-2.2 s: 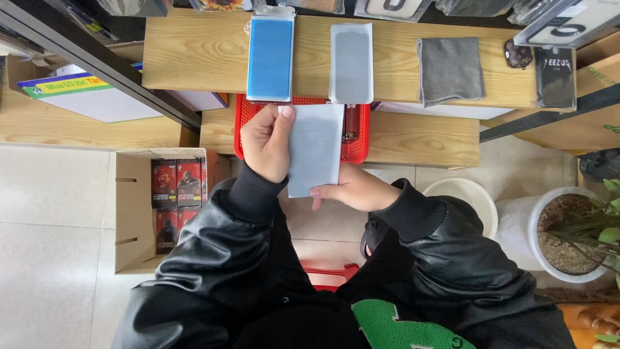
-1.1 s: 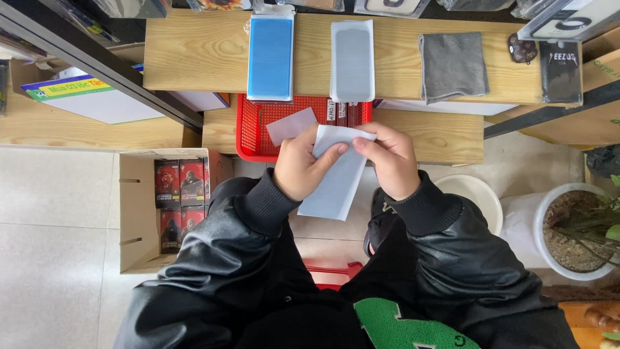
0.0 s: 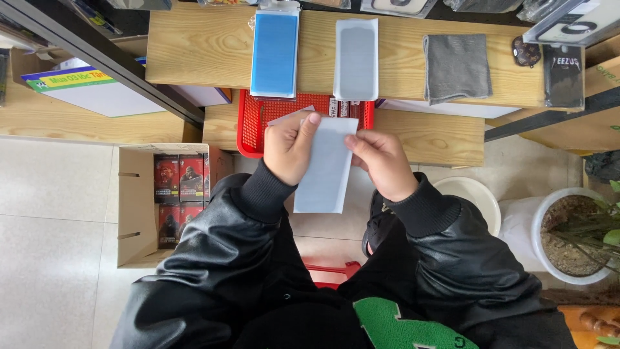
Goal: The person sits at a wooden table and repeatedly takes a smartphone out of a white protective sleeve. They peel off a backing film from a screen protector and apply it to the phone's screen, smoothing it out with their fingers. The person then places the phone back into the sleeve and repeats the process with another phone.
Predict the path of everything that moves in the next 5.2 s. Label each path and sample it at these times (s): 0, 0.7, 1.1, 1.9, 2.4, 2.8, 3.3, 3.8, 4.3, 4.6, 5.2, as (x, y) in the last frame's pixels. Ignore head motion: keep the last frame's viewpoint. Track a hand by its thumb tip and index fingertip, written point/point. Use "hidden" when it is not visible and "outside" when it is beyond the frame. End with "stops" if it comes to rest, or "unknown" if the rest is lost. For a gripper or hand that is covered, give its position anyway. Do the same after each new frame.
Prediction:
white sleeve with screen protector: (325, 165) (330, 109) (290, 75) (272, 52) (272, 43) (275, 43) (277, 51) stops
white protective sleeve: (356, 60) (356, 60) (356, 60) (356, 60) (354, 58) (361, 61) (360, 63) (365, 66) (373, 70) (365, 74) (329, 105)
left hand: (314, 111)/(323, 122) (306, 103)/(289, 85) (278, 82)/(269, 61) (258, 69)/(269, 47) (300, 75)/(270, 44) (299, 72)/(262, 35) (360, 137)/(363, 115) (349, 137)/(342, 121) (318, 98)/(322, 116) (299, 82)/(314, 106) (292, 68)/(352, 77)
right hand: (344, 135)/(339, 143) (345, 138)/(332, 151) (339, 140)/(340, 122) (358, 111)/(358, 104) (358, 85)/(379, 92) (368, 86)/(385, 91) (371, 89)/(378, 94) (377, 90)/(385, 91) (384, 95)/(384, 99) (383, 111)/(381, 117) (373, 130)/(367, 152)

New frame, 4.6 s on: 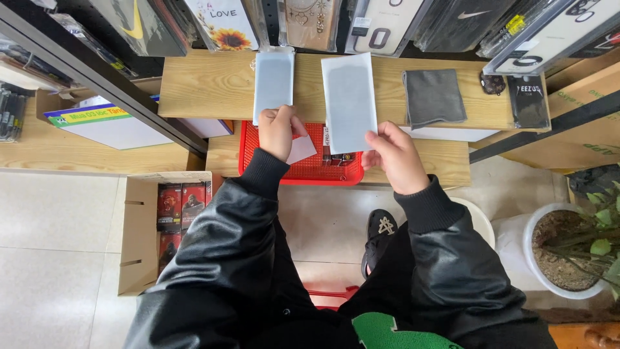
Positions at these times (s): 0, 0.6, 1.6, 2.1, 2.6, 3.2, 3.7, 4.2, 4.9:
white protective sleeve: (350, 104) (318, 129) (329, 142) (325, 142) (316, 142) (357, 208) (350, 208) (338, 189) (332, 179)
black screen protector with eagle print: hidden hidden (331, 126) (325, 111) (312, 103) (383, 155) (375, 158) (346, 181) (339, 171)
left hand: (294, 112)/(307, 132) (287, 100)/(337, 106) (320, 126)/(338, 126) (319, 123)/(336, 121) (318, 119)/(336, 118) (363, 183)/(388, 185) (345, 164)/(385, 178) (331, 151)/(367, 162) (321, 140)/(356, 150)
right hand: (367, 134)/(366, 140) (359, 150)/(355, 170) (322, 170)/(321, 175) (321, 173)/(318, 178) (359, 139)/(346, 143) (422, 112)/(387, 102) (417, 110)/(378, 105) (379, 127)/(346, 125) (374, 136)/(351, 125)

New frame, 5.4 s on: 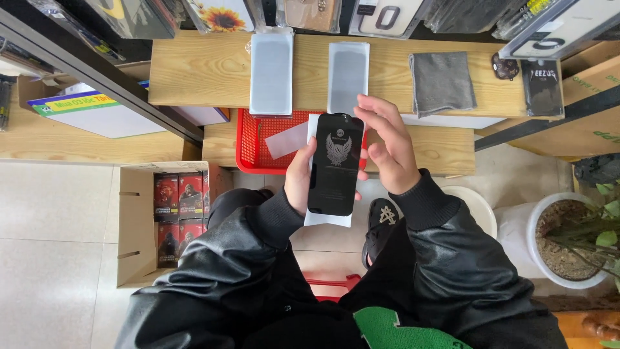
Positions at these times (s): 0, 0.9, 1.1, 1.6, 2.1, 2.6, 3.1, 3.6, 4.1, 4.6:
white protective sleeve: (331, 172) (298, 151) (303, 153) (309, 156) (324, 174) (310, 156) (324, 172) (324, 172) (315, 161) (325, 177)
black screen protector with eagle print: (336, 164) (307, 141) (311, 143) (314, 147) (336, 170) (312, 147) (333, 166) (332, 167) (318, 150) (337, 171)
left hand: (314, 131)/(356, 142) (277, 113)/(323, 115) (281, 117)/(328, 119) (287, 117)/(328, 119) (324, 141)/(353, 149) (284, 118)/(330, 121) (309, 135)/(346, 144) (316, 134)/(347, 139) (282, 121)/(325, 122) (327, 140)/(356, 147)
right hand: (368, 150)/(353, 114) (322, 237)/(292, 196) (321, 240)/(291, 203) (326, 231)/(297, 194) (362, 167)/(341, 124) (316, 241)/(288, 201) (346, 182)/(324, 137) (356, 172)/(344, 117) (316, 218)/(289, 181) (346, 183)/(326, 130)

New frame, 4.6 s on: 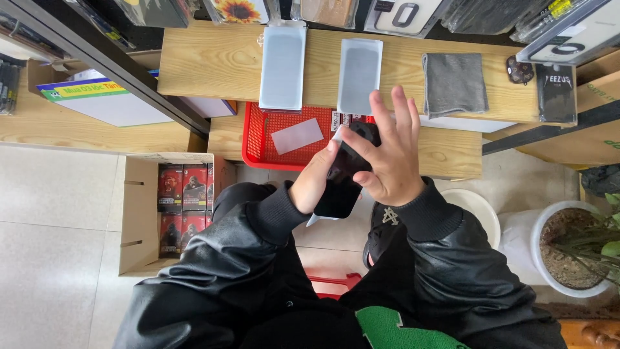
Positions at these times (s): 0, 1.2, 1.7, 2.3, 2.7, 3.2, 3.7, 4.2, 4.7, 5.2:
white protective sleeve: (334, 174) (330, 172) (327, 162) (328, 162) (325, 153) (303, 143) (304, 141) (300, 142) (296, 141) (300, 144)
black screen protector with eagle print: (347, 170) (344, 165) (342, 155) (333, 159) (318, 147) (308, 132) (309, 130) (304, 130) (298, 129) (307, 133)
left hand: (339, 137)/(367, 146) (337, 140)/(363, 126) (322, 125)/(354, 128) (316, 122)/(356, 140) (320, 106)/(329, 120) (283, 106)/(326, 109) (279, 107)/(317, 92) (269, 107)/(284, 79) (254, 108)/(281, 80) (285, 119)/(284, 82)
right hand: (357, 182)/(339, 127) (357, 166)/(359, 108) (367, 152)/(370, 97) (366, 195)/(355, 132) (349, 231)/(326, 179) (350, 241)/(320, 196) (334, 234)/(304, 190) (349, 222)/(321, 176) (355, 216)/(331, 166) (344, 234)/(315, 188)

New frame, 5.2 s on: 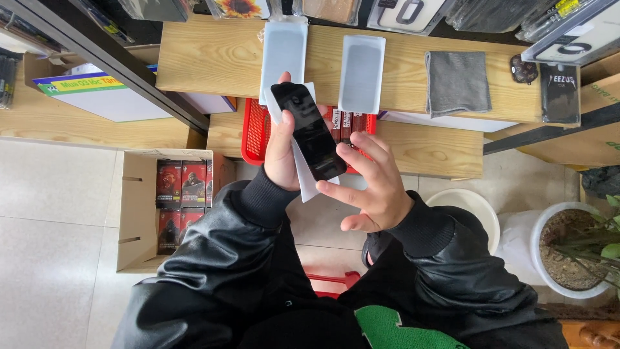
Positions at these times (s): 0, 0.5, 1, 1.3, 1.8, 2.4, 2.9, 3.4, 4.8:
white protective sleeve: (301, 142) (307, 146) (331, 157) (341, 161) (343, 149) (322, 139) (330, 142) (334, 143) (345, 142)
black screen protector with eagle print: (308, 131) (319, 142) (346, 163) (353, 170) (360, 153) (391, 149) (394, 149) (396, 148) (394, 124)
left hand: (286, 117)/(285, 78) (319, 139)/(306, 76) (355, 174)/(356, 108) (367, 188)/(363, 124) (366, 170)/(347, 103) (312, 120)/(334, 121) (328, 124)/(332, 128) (330, 124)/(331, 128) (337, 144)/(346, 139)
right hand: (345, 235)/(316, 188) (350, 228)/(318, 184) (373, 200)/(348, 152) (383, 187)/(363, 135) (372, 149)/(371, 102) (436, 124)/(371, 123) (443, 120)/(363, 131) (440, 115)/(372, 132) (409, 122)/(428, 99)

